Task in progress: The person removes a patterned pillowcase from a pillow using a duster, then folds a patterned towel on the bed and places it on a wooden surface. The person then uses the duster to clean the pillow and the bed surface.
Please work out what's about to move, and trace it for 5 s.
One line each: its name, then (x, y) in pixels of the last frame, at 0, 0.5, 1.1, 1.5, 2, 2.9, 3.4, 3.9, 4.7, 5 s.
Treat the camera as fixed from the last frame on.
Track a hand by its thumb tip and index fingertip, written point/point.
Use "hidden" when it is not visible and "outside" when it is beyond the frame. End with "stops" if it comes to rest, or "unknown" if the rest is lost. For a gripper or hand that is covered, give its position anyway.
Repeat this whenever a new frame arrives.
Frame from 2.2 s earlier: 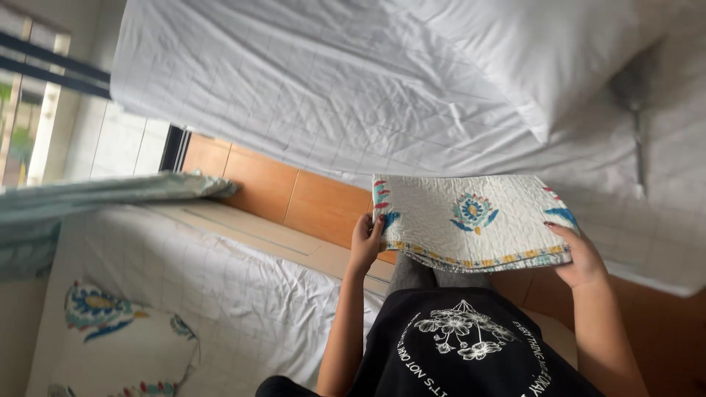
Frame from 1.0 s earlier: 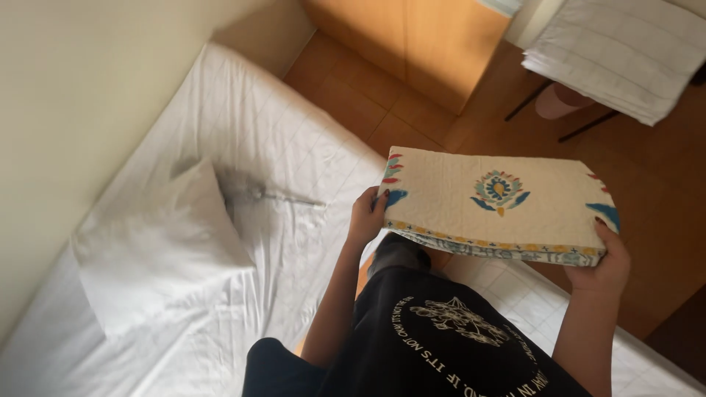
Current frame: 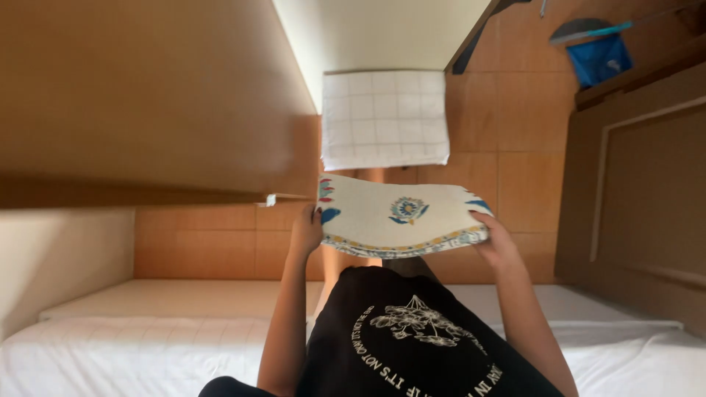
folded floral patterned cloth: (405, 215) (406, 115) (382, 117) (383, 115) (389, 110) (389, 110) (389, 110) (389, 110) hidden hidden
left hand: (319, 211)/(320, 210) (323, 121)/(326, 122) (316, 131)/(318, 130) (316, 121)/(318, 120) (327, 126)/(316, 119) (348, 164)/(333, 148) (468, 191)/(477, 169) outside outside outside
right hand: (476, 213)/(470, 205) (476, 103)/(475, 97) (438, 130)/(440, 128) (441, 128)/(442, 127) (437, 122)/(444, 112) (460, 169)/(480, 159) (502, 253)/(520, 251) outside outside outside

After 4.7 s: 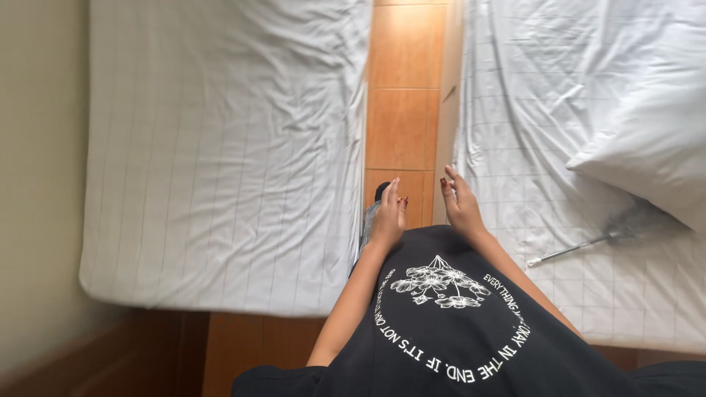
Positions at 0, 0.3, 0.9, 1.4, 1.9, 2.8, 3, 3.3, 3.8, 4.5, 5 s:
white pillow: (656, 132) (656, 132) (656, 132) (656, 132) (675, 110) (619, 82) (612, 83) (618, 88) (612, 98) (593, 108) (607, 95)
gray fluffy duster: (623, 228) (623, 228) (623, 228) (623, 228) (602, 208) (696, 123) outside (545, 86) (531, 98) (532, 110) (512, 130)
left hand: (403, 201)/(396, 179) (419, 139)/(419, 116) (542, 113)/(546, 112) (574, 153)/(565, 137) (601, 153)/(592, 157) (512, 96)/(505, 106) (497, 97)/(492, 108) (481, 106)/(479, 112) (472, 124)/(470, 120) (449, 130)/(445, 125) (443, 115)/(442, 108)
right hand: (444, 184)/(449, 167) (462, 137)/(467, 125) (576, 174)/(588, 178) (594, 219)/(605, 237) (581, 203)/(580, 203) (684, 161)/(682, 164) outside (587, 109)/(586, 102) (572, 121)/(573, 100) (551, 147)/(554, 137) (531, 169)/(532, 162)

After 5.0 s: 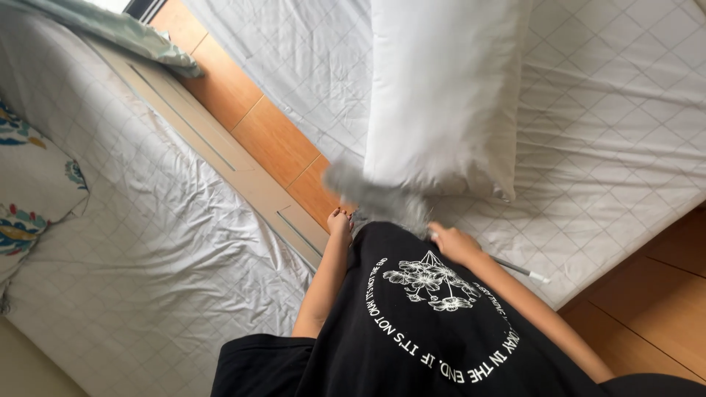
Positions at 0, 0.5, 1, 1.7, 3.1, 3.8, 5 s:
white pillow: (445, 77) (442, 66) (446, 65) (445, 89) (412, 95) (403, 85) (358, 127)
gray fluffy duster: (397, 205) (456, 165) (620, 103) (600, 184) (529, 160) (404, 157) (355, 205)
left hand: (344, 216)/(340, 207) (354, 164)/(350, 165) (405, 139)/(399, 145) (375, 141)/(384, 151) (327, 194)/(319, 201) (367, 177)/(384, 185) (294, 200)/(328, 199)
right hand: (435, 233)/(433, 221) (493, 223)/(487, 219) (597, 169)/(597, 161) (553, 214)/(538, 235) (516, 203)/(510, 214) (442, 219)/(449, 206) (416, 210)/(414, 206)

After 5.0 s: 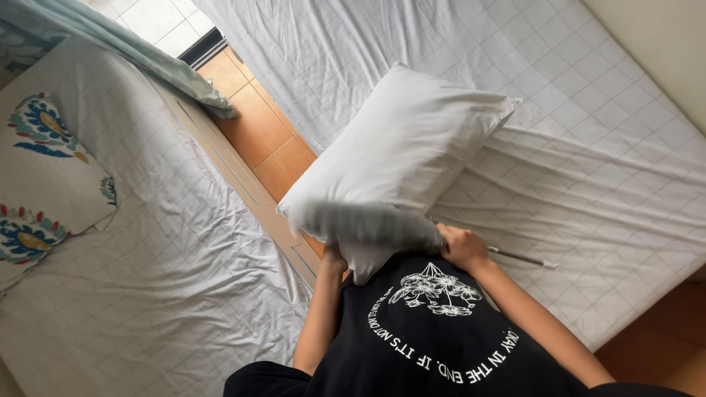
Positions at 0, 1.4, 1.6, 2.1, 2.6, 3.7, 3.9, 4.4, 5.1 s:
white pillow: (397, 160) (382, 168) (385, 159) (374, 165) (378, 168) (384, 165) (382, 163) (383, 161) (383, 168)
gray fluffy duster: (392, 228) (495, 155) (371, 202) (388, 132) (425, 90) (386, 148) (427, 172) (399, 214) (520, 176)
left hand: (333, 219)/(361, 223) (335, 226)/(351, 241) (333, 227)/(347, 242) (330, 227)/(342, 241) (332, 231)/(343, 246) (333, 228)/(345, 248) (331, 228)/(345, 248) (332, 228)/(349, 248) (338, 222)/(354, 235)
right hand: (451, 235)/(448, 232) (484, 185)/(487, 196) (431, 214)/(428, 205) (432, 169)/(436, 168) (447, 118)/(452, 117) (440, 176)/(443, 178) (471, 189)/(473, 187) (445, 221)/(445, 212) (507, 201)/(512, 211)

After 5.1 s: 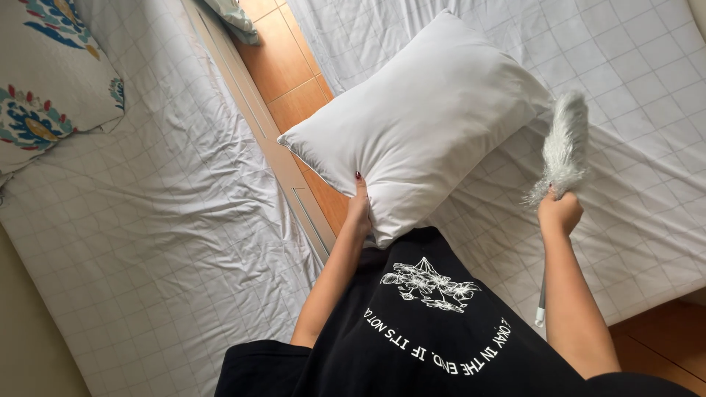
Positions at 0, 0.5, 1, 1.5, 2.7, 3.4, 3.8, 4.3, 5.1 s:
white pillow: (417, 127) (421, 125) (417, 129) (424, 132) (404, 120) (405, 123) (410, 130) (417, 111) (413, 109)
gray fluffy duster: (564, 163) (565, 180) (537, 155) (566, 189) (549, 112) (558, 114) (513, 142) (484, 146) (647, 140)
left hand: (358, 175)/(370, 192) (361, 181)/(376, 195) (363, 183)/(376, 198) (363, 185)/(376, 198) (321, 175)/(343, 173) (321, 176)/(345, 177) (335, 208)/(345, 222) (418, 107)/(414, 99) (466, 147)/(456, 147)
right hand: (541, 187)/(543, 199) (545, 207)/(545, 214) (527, 192)/(531, 199) (546, 212)/(545, 220) (530, 151)/(530, 165) (538, 143)/(535, 165) (472, 144)/(473, 154) (453, 152)/(463, 159) (597, 169)/(579, 183)

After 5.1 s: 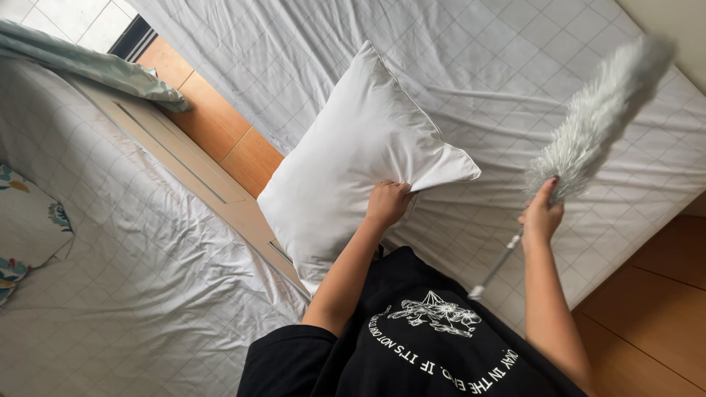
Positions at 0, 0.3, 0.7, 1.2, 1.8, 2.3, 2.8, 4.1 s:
white pillow: (351, 171) (351, 180) (352, 175) (349, 178) (351, 183) (350, 187) stops
gray fluffy duster: (579, 143) (425, 194) (474, 155) (433, 147) (467, 114) (432, 120) (436, 171) (427, 125)
left hand: (414, 193)/(405, 194) (409, 194)/(406, 192) (411, 199)/(404, 201) (408, 217)/(401, 219) (409, 223)/(403, 224) (408, 222)/(401, 223) (409, 220)/(404, 220) (411, 244)/(386, 225)
right hand: (543, 182)/(532, 196) (479, 230)/(483, 216) (480, 215)/(487, 217) (480, 183)/(491, 189) (462, 143)/(469, 149) (456, 175)/(466, 179) (486, 212)/(494, 211) (424, 190)/(423, 182)

